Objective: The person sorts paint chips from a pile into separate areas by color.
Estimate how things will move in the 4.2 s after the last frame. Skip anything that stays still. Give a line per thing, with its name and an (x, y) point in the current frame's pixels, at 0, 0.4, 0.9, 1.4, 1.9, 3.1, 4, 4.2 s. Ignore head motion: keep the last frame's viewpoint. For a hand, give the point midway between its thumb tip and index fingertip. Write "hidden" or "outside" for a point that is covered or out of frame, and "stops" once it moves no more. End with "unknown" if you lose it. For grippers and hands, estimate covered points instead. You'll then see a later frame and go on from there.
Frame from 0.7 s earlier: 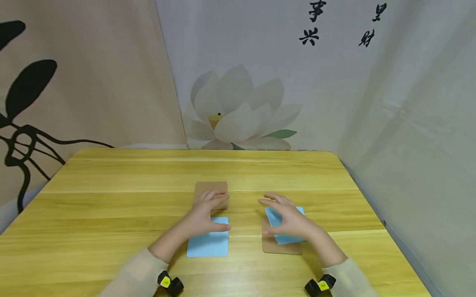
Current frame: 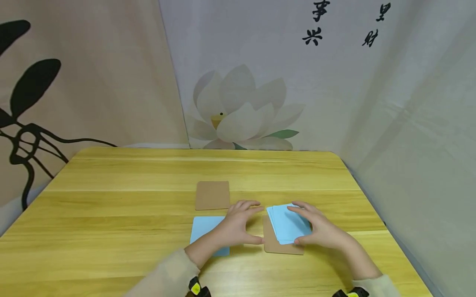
light blue paint chip: (291, 224) (292, 225) (292, 224) (292, 224) (292, 223) (250, 231) (210, 239) (208, 239)
left hand: (260, 223) (275, 224) (278, 224) (278, 226) (276, 224) (233, 231) (197, 239) (195, 238)
right hand: (286, 224) (294, 223) (295, 224) (295, 226) (293, 225) (252, 232) (215, 240) (214, 239)

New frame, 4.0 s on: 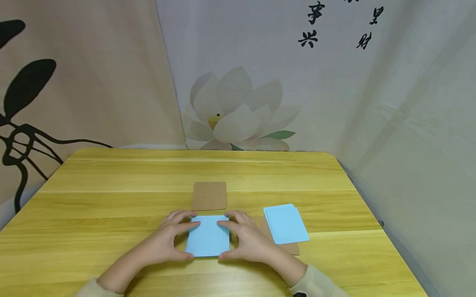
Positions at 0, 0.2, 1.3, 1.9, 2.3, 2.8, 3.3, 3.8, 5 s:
left hand: (194, 239) (193, 239) (200, 238) (227, 236) (247, 236) (265, 234) (275, 229) (275, 228) (266, 229)
right hand: (213, 240) (211, 239) (225, 237) (255, 235) (268, 231) (280, 227) (286, 226) (288, 226) (277, 228)

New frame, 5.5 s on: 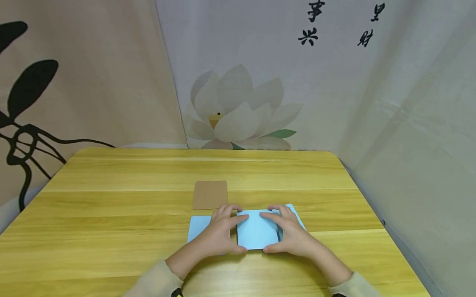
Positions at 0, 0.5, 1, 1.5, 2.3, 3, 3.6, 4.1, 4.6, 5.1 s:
light blue paint chip: (257, 229) (235, 232) (215, 236) (208, 237) stops
light blue paint chip: (294, 216) (294, 216) (294, 216) (294, 216) (294, 216) (294, 216) (294, 216) (294, 216) (283, 226) (284, 227)
left hand: (244, 232) (222, 236) (203, 238) (197, 239) (199, 236) (225, 234) (249, 235) (265, 234) (272, 230) (273, 230)
right hand: (256, 231) (235, 235) (216, 238) (209, 238) (215, 237) (255, 235) (275, 226) (282, 223) (286, 222) (286, 224)

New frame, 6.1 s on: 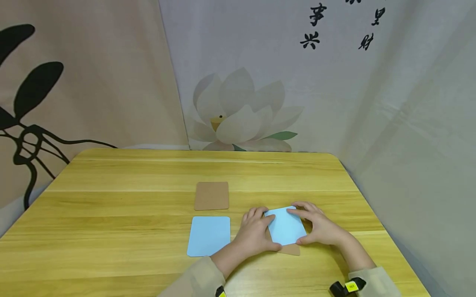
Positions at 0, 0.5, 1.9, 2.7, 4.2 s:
light blue paint chip: (286, 225) (285, 225) (242, 229) (216, 235) (210, 237)
right hand: (286, 224) (285, 224) (244, 230) (219, 234) (213, 235)

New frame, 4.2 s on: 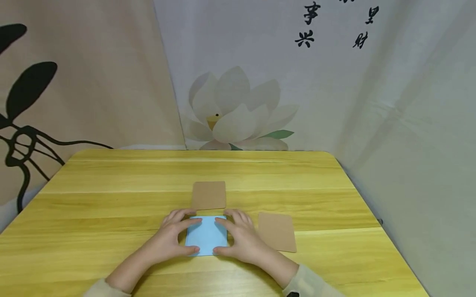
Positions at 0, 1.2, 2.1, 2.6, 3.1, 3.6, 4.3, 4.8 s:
brown paint chip: (277, 232) (277, 232) (277, 232) (279, 232) (276, 230) (265, 222) (229, 210) (214, 202)
left hand: (197, 234) (242, 237) (264, 234) (265, 234) (264, 234) (253, 226) (223, 215) (207, 207)
right hand: (210, 234) (260, 236) (279, 235) (278, 235) (277, 235) (267, 227) (237, 215) (220, 206)

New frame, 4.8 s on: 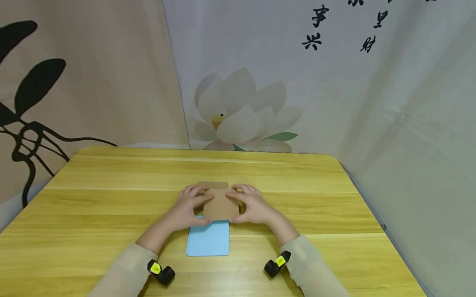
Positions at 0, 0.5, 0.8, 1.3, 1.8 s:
brown paint chip: (221, 205) (214, 198) stops
left hand: (209, 207) (202, 200) (200, 198) stops
right hand: (223, 206) (216, 200) (214, 198) stops

